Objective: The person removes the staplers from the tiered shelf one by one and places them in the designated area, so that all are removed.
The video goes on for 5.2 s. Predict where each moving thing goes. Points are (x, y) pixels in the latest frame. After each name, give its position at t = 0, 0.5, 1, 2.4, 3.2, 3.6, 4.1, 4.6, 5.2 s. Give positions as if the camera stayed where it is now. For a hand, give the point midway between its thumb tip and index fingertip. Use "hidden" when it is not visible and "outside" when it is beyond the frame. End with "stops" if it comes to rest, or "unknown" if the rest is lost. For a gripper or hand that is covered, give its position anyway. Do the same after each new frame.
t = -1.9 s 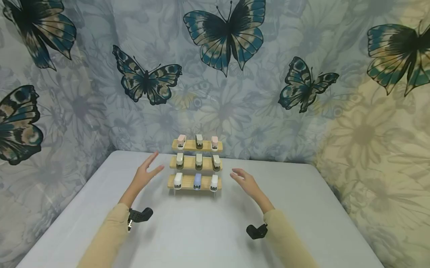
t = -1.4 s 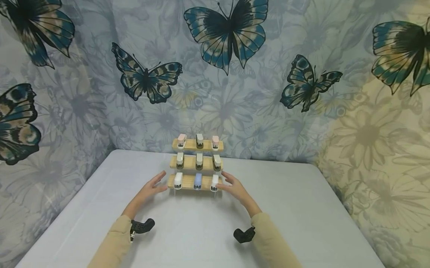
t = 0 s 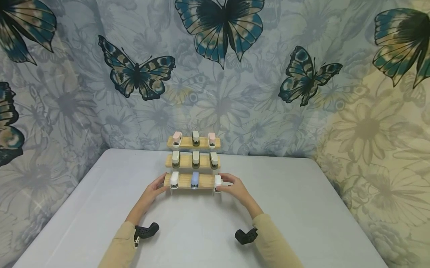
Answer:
white mini stapler: (218, 182) (226, 183) (232, 190) (234, 194) stops
right hand: (223, 180) (232, 182) (237, 189) (241, 193) (219, 184) (209, 183) (204, 180) (201, 179) (209, 181)

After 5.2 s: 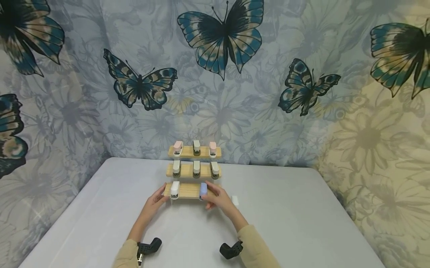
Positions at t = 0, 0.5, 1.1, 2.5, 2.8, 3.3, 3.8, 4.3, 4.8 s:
blue mini stapler: (203, 190) (207, 191) (209, 193) (227, 196) (233, 196) (246, 198) (253, 202) (252, 204) (251, 206)
right hand: (210, 189) (214, 191) (217, 192) (235, 195) (240, 195) (254, 198) (262, 202) (260, 203) (259, 205)

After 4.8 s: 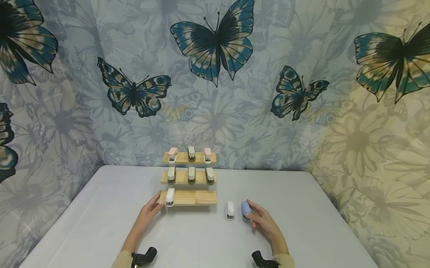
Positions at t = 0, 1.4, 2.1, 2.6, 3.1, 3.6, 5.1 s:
right hand: (254, 209) (254, 209) (258, 203) (230, 202) (200, 202) (183, 199) (180, 199)

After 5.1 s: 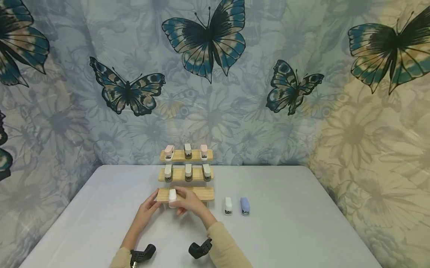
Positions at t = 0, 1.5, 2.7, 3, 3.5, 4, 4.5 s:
white mini stapler: (173, 197) (211, 201) (242, 199) (246, 199) (255, 200) (262, 203) (261, 207)
right hand: (177, 196) (217, 200) (249, 198) (253, 199) (263, 199) (270, 202) (268, 205)

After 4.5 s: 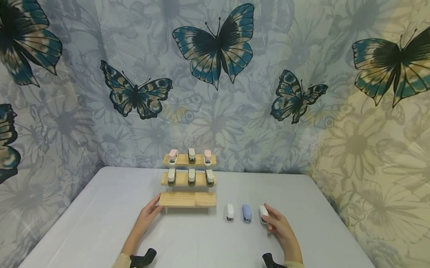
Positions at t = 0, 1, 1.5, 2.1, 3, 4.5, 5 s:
beige mini stapler: (210, 177) (210, 177) (210, 177) (210, 177) (210, 177) (209, 177) (212, 186)
right hand: (270, 212) (270, 214) (271, 214) (276, 203) (236, 178) (215, 174) (217, 184)

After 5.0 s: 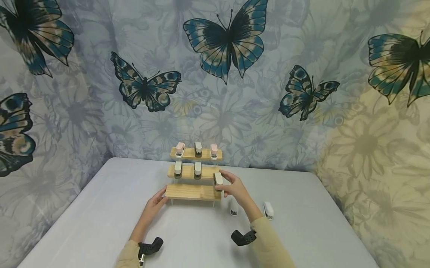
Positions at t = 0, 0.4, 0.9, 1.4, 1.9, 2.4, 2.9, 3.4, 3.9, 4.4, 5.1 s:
beige mini stapler: (218, 181) (224, 192) (233, 221) (236, 233) (236, 235) (238, 236) (238, 237) (237, 242) stops
right hand: (224, 179) (232, 192) (240, 221) (242, 233) (242, 234) (244, 238) (244, 238) (249, 212) (222, 175) (209, 165) (204, 166)

